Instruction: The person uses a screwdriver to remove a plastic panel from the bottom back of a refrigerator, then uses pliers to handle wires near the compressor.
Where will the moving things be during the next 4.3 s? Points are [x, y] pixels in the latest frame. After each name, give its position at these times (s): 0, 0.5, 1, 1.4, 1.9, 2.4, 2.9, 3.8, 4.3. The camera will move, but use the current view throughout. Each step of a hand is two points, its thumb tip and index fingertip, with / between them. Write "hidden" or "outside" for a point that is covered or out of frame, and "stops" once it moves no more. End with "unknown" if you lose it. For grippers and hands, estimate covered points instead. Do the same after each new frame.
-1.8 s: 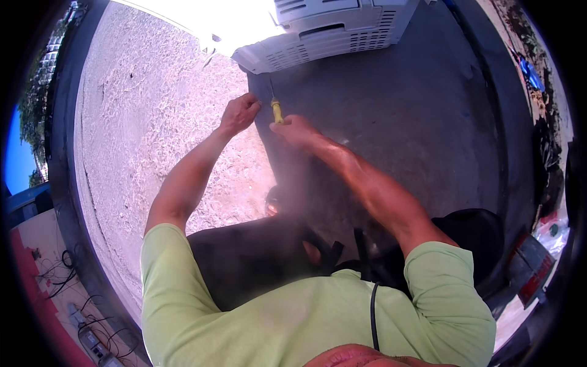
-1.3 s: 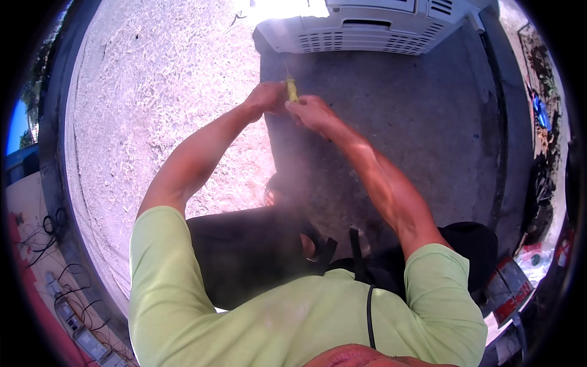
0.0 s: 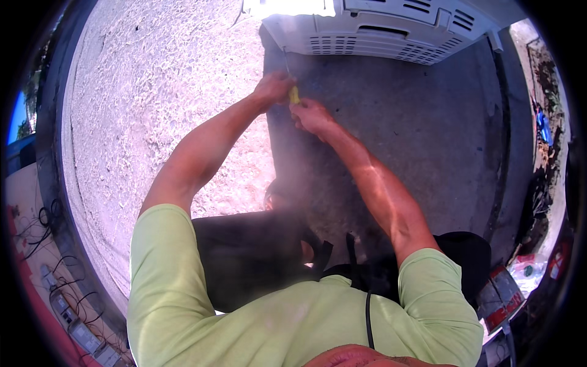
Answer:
right hand: [291, 104]/[293, 110] [292, 106]/[293, 110] [293, 105]/[293, 106] [296, 101]/[293, 103] [291, 107]/[298, 103] [291, 113]/[303, 101] [294, 112]/[304, 105] [296, 109]/[299, 110] [300, 106]/[303, 107]

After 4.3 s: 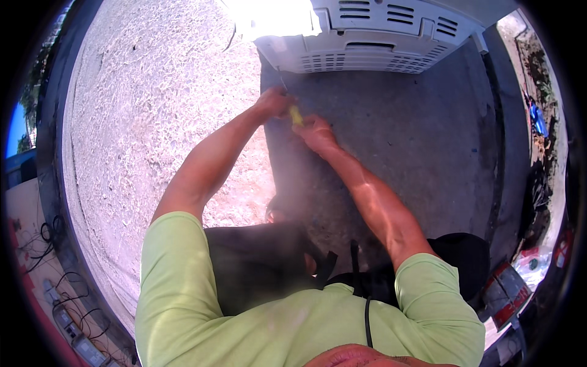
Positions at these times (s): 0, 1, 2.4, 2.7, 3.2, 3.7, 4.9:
yellow-handled screwdriver: [293, 107] [292, 109] [296, 105] [295, 107] [291, 112] [319, 142] [314, 169]
left hand: [295, 99]/[289, 102] [296, 100]/[289, 103] [297, 98]/[291, 101] [296, 98]/[291, 102] [282, 92]/[279, 89] [279, 69]/[277, 79] [238, 20]/[252, 33]
right hand: [296, 123]/[299, 124] [299, 125]/[305, 120] [298, 122]/[303, 120] [294, 124]/[301, 119] [294, 132]/[302, 127] [323, 160]/[331, 153] [474, 35]/[463, 41]

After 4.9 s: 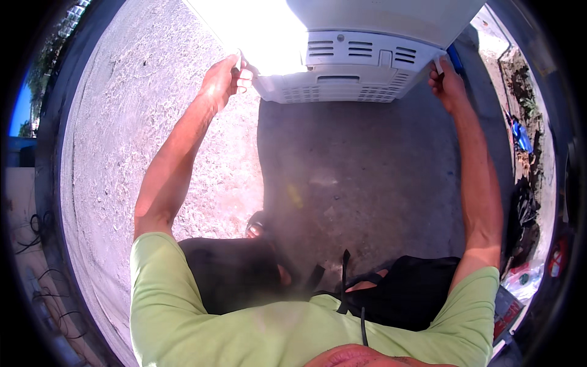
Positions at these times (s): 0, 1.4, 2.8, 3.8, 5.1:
left hand: [234, 55]/[244, 66] [235, 54]/[242, 64] [238, 53]/[246, 64] [288, 87]/[289, 91] [294, 86]/[292, 94]
right hand: [440, 59]/[431, 67] [438, 61]/[426, 65] [372, 84]/[367, 85] [340, 77]/[332, 74] [332, 67]/[332, 65]

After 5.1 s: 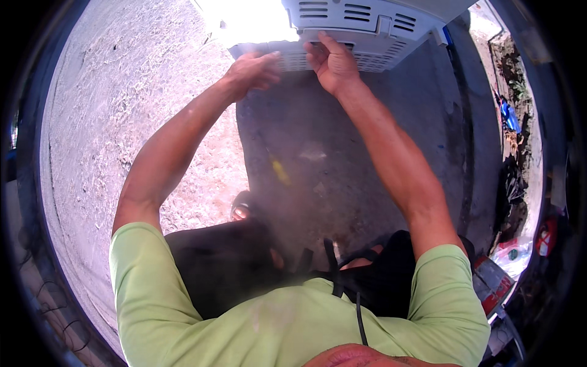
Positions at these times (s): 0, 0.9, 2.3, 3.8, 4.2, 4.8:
white vented plastic panel: [330, 43] [336, 46] [328, 44] [351, 107] [399, 109] [419, 135]
left hand: [279, 53]/[275, 62] [278, 56]/[276, 64] [228, 30]/[213, 36] [263, 135]/[261, 131] [319, 144]/[316, 133] [342, 162]/[334, 158]
right hand: [322, 33]/[321, 31] [317, 34]/[313, 31] [430, 38]/[416, 44] [450, 103]/[443, 102] [488, 108]/[480, 103] [500, 135]/[493, 127]

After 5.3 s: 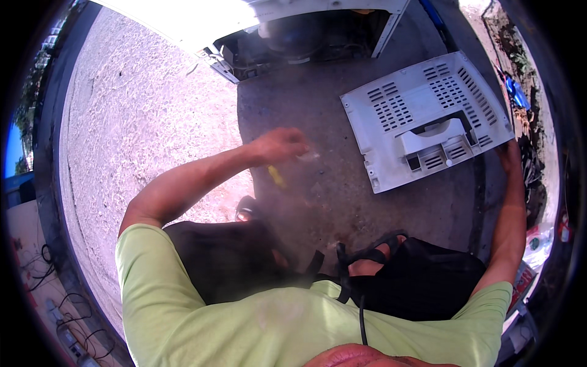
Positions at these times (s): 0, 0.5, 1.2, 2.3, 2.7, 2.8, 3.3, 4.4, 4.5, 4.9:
white vented plastic panel: [427, 121] [431, 123] [424, 129] [403, 123] stops
left hand: [306, 150]/[303, 148] [303, 148]/[300, 146] [292, 124]/[289, 127] [261, 133]/[260, 134] [246, 135]/[244, 136] [245, 135]/[243, 135] [237, 129]/[235, 129] [207, 71]/[198, 61] [210, 79]/[203, 69] [283, 182]/[283, 170]
right hand: [507, 132]/[503, 126] [505, 136]/[499, 132] [509, 142]/[506, 140] [454, 78]/[452, 73] [411, 63]/[409, 61] [405, 60]/[402, 57] [413, 46]/[410, 46] [420, 50]/[417, 51] [422, 51]/[419, 52] [416, 59]/[413, 60]

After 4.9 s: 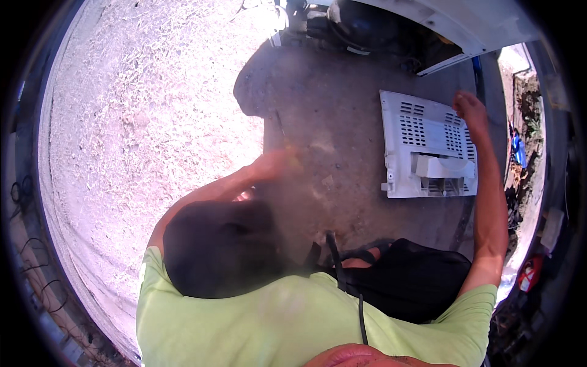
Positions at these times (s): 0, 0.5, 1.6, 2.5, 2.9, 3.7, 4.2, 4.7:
yellow-handled screwdriver: [290, 150] [289, 144] [257, 68] [263, 51] [260, 51] [261, 49] [264, 60] [265, 57]
left hand: [299, 166]/[299, 153] [296, 165]/[293, 153] [257, 77]/[265, 73] [266, 60]/[269, 62] [264, 60]/[268, 60] [250, 49]/[273, 54] [265, 44]/[271, 64] [265, 41]/[269, 56]
right hand: [460, 96]/[456, 95] [451, 94]/[447, 92] [454, 107]/[450, 103] [449, 105]/[445, 102] [448, 105]/[444, 101] [442, 106]/[438, 103] [281, 82]/[269, 93] [251, 87]/[260, 92]

